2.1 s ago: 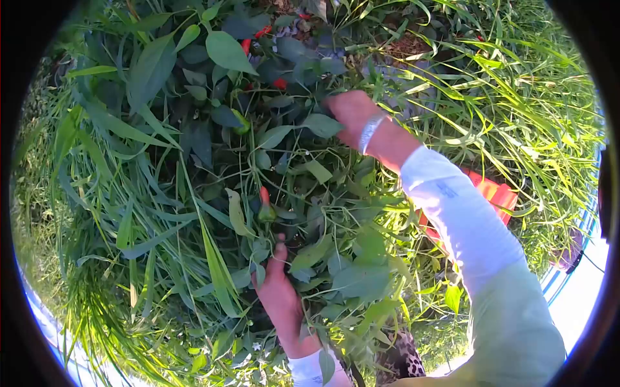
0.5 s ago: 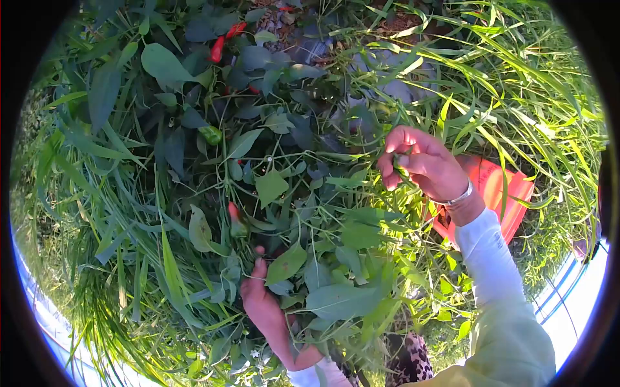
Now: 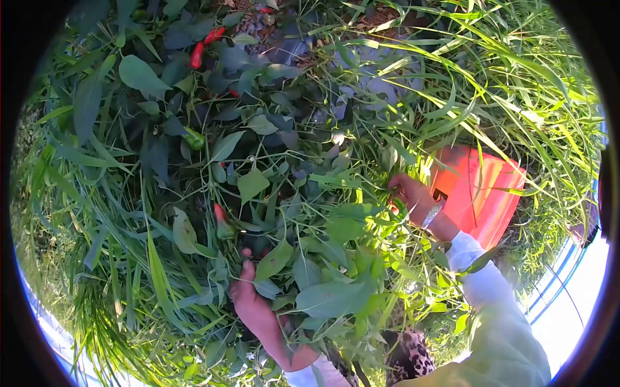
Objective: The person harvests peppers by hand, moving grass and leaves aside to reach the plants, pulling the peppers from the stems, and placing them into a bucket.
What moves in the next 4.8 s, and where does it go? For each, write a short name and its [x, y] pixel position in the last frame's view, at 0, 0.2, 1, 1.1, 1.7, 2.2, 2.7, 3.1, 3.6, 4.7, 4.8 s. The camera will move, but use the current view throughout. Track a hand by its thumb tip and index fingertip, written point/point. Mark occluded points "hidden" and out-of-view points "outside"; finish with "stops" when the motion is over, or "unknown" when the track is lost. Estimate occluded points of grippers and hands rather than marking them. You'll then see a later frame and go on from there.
red-tipped green pepper: [222, 222] [222, 222] [219, 209] hidden hidden hidden hidden hidden hidden hidden hidden
plump green pepper: [195, 139] [195, 139] [195, 139] [195, 139] [195, 139] [195, 139] [205, 168] [219, 203] hidden hidden hidden
handful of green and red peppers: [395, 204] [399, 201] hidden hidden hidden hidden hidden hidden hidden [377, 54] [398, 59]
leafy pepper plant branch: [298, 247] [300, 245] [290, 276] [296, 277] [313, 278] [277, 241] [283, 261] [290, 262] [279, 248] [298, 223] [299, 222]
left hand: [247, 266]/[248, 254] [249, 267]/[251, 255] [254, 269]/[252, 254] [259, 273]/[256, 256] [269, 279]/[262, 256] [266, 269]/[267, 255] [262, 266]/[262, 252] [266, 268]/[268, 254] [271, 261]/[263, 244] [297, 264]/[276, 240] [294, 264]/[279, 244]
right hand: [395, 196]/[392, 185] [401, 194]/[396, 190] [261, 233]/[231, 220] [255, 228]/[233, 222] [272, 246]/[264, 231] [284, 325]/[288, 314] [204, 146]/[199, 125] [220, 242]/[225, 228] [186, 123]/[167, 114] [361, 23]/[346, 6] [396, 23]/[361, 4]

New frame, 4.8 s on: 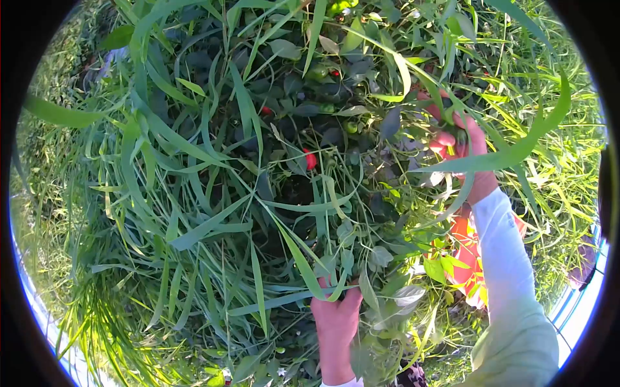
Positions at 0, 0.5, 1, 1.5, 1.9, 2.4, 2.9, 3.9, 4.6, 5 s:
handful of green and red peppers: [453, 138] [317, 133] [363, 77] [376, 107] [379, 116] [364, 145] hidden hidden hidden hidden
right hand: [460, 116]/[433, 90] [304, 102]/[304, 110] [369, 42]/[360, 56] [373, 77]/[359, 75] [381, 81]/[362, 84] [367, 124]/[344, 136] [293, 64]/[296, 49] [428, 137]/[409, 127] [308, 126]/[317, 112] [308, 131]/[305, 111]

